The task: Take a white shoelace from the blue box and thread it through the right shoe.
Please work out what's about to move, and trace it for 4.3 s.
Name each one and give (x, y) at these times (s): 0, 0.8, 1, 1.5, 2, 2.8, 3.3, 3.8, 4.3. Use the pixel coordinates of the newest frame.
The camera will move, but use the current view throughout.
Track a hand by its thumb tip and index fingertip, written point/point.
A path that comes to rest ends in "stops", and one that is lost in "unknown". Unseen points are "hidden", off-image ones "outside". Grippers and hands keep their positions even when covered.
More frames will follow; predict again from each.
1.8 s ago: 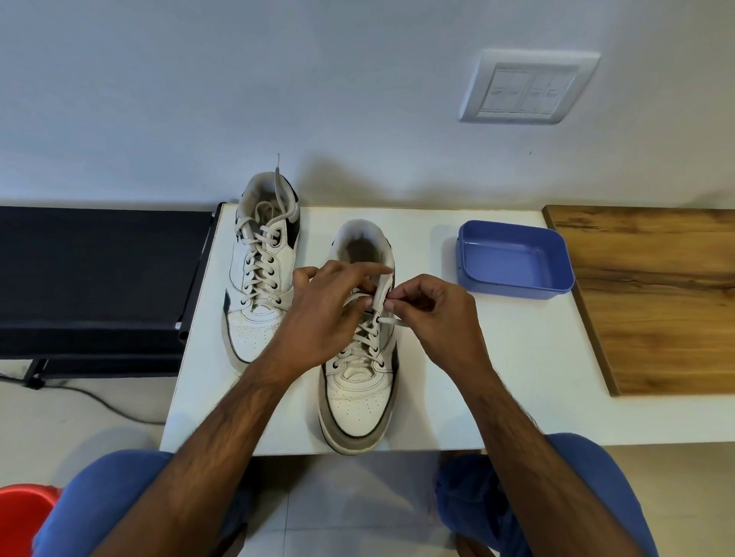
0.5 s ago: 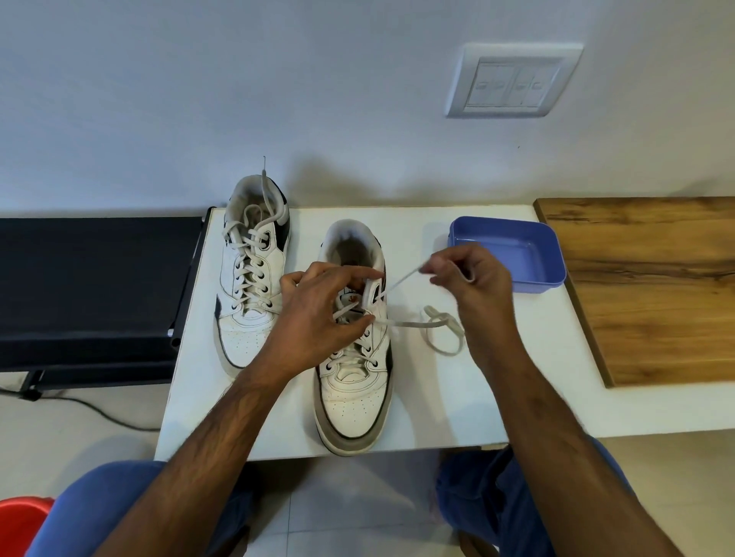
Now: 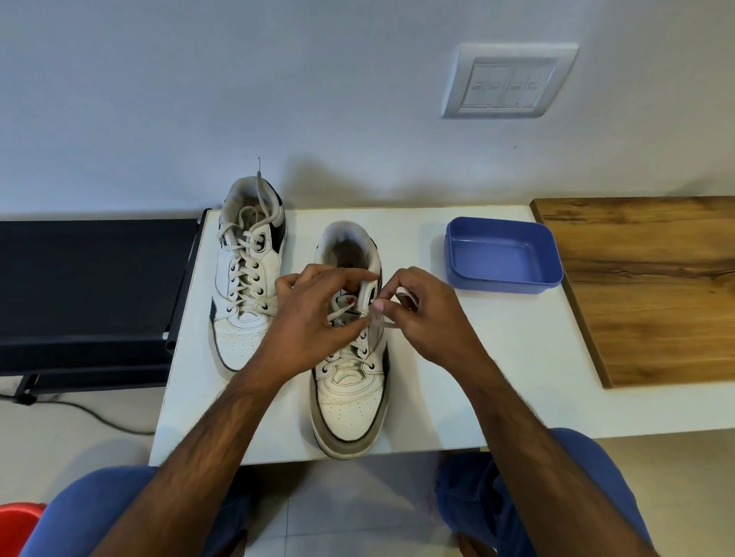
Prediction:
white shoelace: (385, 315) (388, 311) (404, 314) (384, 314) (385, 318) (385, 320) (386, 321) (424, 308) (419, 303)
left hand: (370, 321)/(371, 275) (371, 323)/(372, 275) (368, 322)/(371, 274) (328, 306)/(343, 278) (350, 313)/(345, 312) (357, 310)/(352, 302) (351, 312)/(349, 301) (370, 319)/(368, 301) (384, 321)/(383, 314)
right hand: (376, 302)/(382, 305) (390, 288)/(393, 291) (439, 259)/(442, 263) (378, 289)/(381, 290) (380, 297)/(385, 288) (380, 302)/(380, 296) (389, 290)/(380, 286) (477, 249)/(482, 225) (449, 279)/(445, 263)

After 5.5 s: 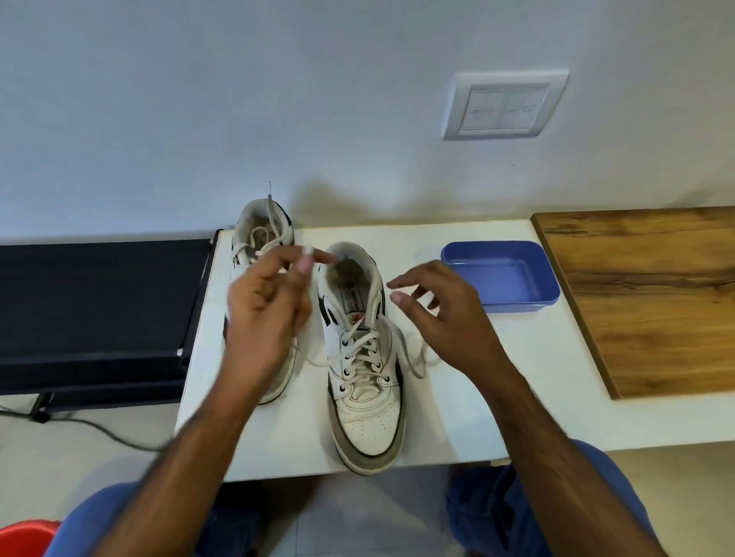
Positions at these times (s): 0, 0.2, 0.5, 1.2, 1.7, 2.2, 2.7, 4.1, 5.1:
white shoelace: (362, 339) (363, 333) (373, 308) (386, 341) (358, 351) (351, 352) (353, 353) (313, 315) (291, 307)
left hand: (315, 263)/(335, 267) (356, 302)/(372, 298) (325, 293)/(333, 296) (355, 345)/(362, 350) (325, 322)/(331, 310) (320, 323)/(315, 319) (327, 328)/(328, 305) (80, 229)/(76, 241) (127, 246)/(145, 274)
right hand: (393, 290)/(388, 287) (370, 310)/(358, 297) (414, 286)/(395, 283) (448, 262)/(438, 250) (362, 305)/(357, 302) (341, 312)/(341, 309) (341, 314)/(335, 310) (335, 315)/(328, 287) (337, 319)/(328, 290)

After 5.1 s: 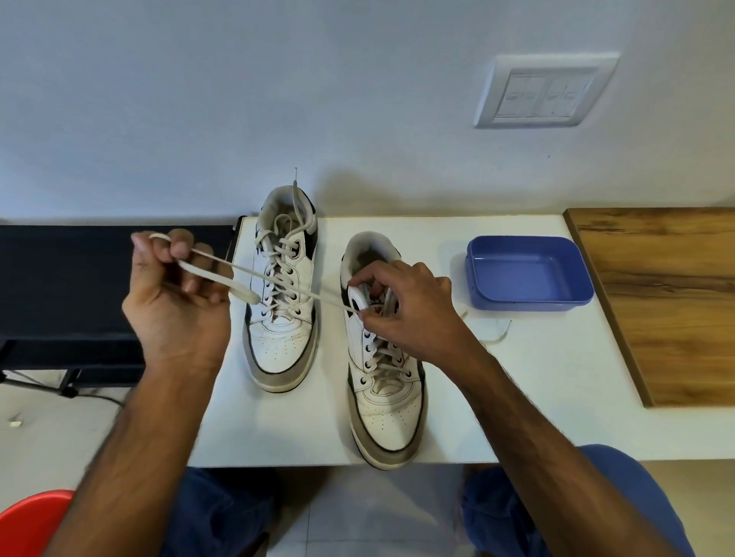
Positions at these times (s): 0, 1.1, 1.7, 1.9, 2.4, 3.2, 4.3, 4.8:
white shoelace: (316, 296) (383, 333) (385, 333) (385, 333) (385, 335) (392, 334) (401, 325) (406, 319)
left hand: (157, 228)/(175, 257) (330, 284)/(359, 268) (378, 293)/(381, 279) (381, 297)/(384, 293) (383, 301)/(386, 282) (373, 302)/(393, 275) (400, 317)/(401, 278) (397, 318)/(398, 279)
right hand: (361, 311)/(352, 280) (381, 295)/(387, 285) (391, 303)/(411, 294) (399, 310)/(411, 299) (397, 316)/(408, 297) (407, 309)/(408, 298) (406, 299)/(411, 296) (404, 294)/(413, 302)

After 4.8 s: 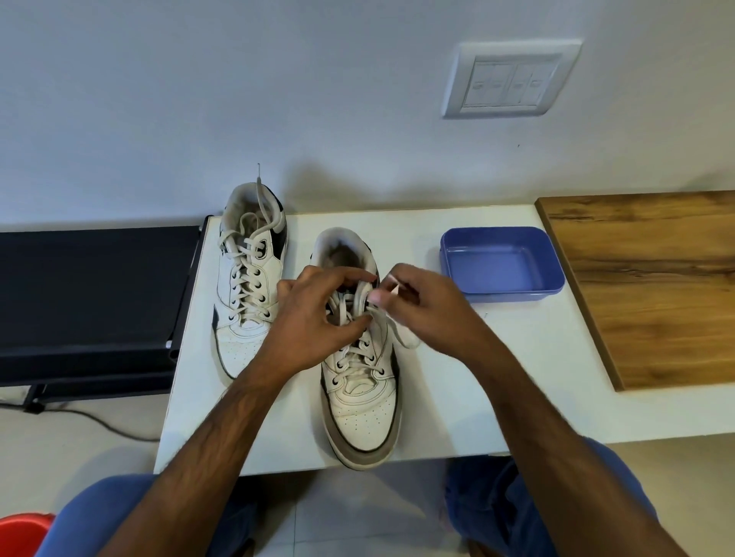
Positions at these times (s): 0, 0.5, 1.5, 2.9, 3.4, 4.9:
white shoelace: (379, 317) (377, 318) (387, 315) (370, 324) (368, 325) (398, 305)
left hand: (370, 317)/(370, 276) (373, 318)/(371, 275) (374, 326)/(369, 273) (357, 299)/(357, 286) (356, 297)/(353, 300) (370, 323)/(371, 306)
right hand: (376, 292)/(385, 299) (370, 301)/(379, 304) (422, 264)/(431, 270) (376, 295)/(379, 295) (376, 302)/(379, 295) (413, 262)/(407, 254)

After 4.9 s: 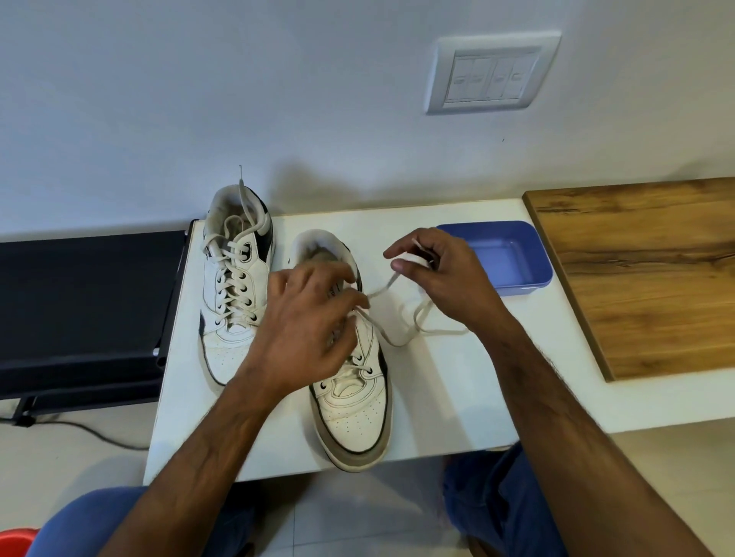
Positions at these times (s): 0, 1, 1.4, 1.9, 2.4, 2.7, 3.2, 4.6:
white shoelace: (385, 304) (361, 293) (371, 305) (348, 322) (344, 324) (341, 325) (342, 329) (342, 347)
left hand: (357, 323)/(358, 306) (327, 308)/(312, 314) (337, 333)/(313, 354) (328, 301)/(331, 258) (300, 275)/(306, 255) (313, 282)/(311, 264) (299, 315)/(315, 285) (305, 321)/(298, 305)
right hand: (398, 260)/(392, 252) (431, 217)/(439, 251) (471, 203)/(465, 225) (351, 289)/(338, 283) (341, 285)/(334, 271) (324, 282)/(320, 272) (345, 277)/(334, 273) (325, 299)/(316, 278)

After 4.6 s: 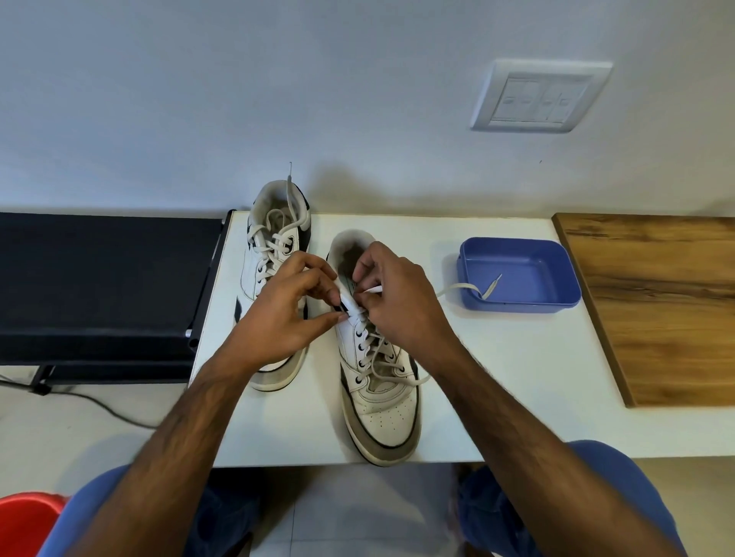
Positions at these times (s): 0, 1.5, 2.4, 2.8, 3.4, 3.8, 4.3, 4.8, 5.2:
white shoelace: (377, 345) (381, 339) (372, 335) (374, 325) (353, 308) (368, 321) (356, 311) (367, 323) (364, 318)
left hand: (342, 317)/(337, 301) (346, 315)/(340, 303) (305, 290)/(307, 278) (346, 307)/(336, 314) (204, 237)/(205, 253) (349, 293)/(332, 298) (263, 235)/(261, 285) (340, 303)/(327, 292) (332, 300)/(315, 303)
right hand: (363, 297)/(358, 276) (366, 299)/(367, 264) (362, 295)/(354, 286) (390, 306)/(382, 287) (388, 303)/(374, 290) (387, 303)/(374, 291) (386, 301)/(372, 290) (395, 300)/(396, 292) (404, 296)/(411, 300)

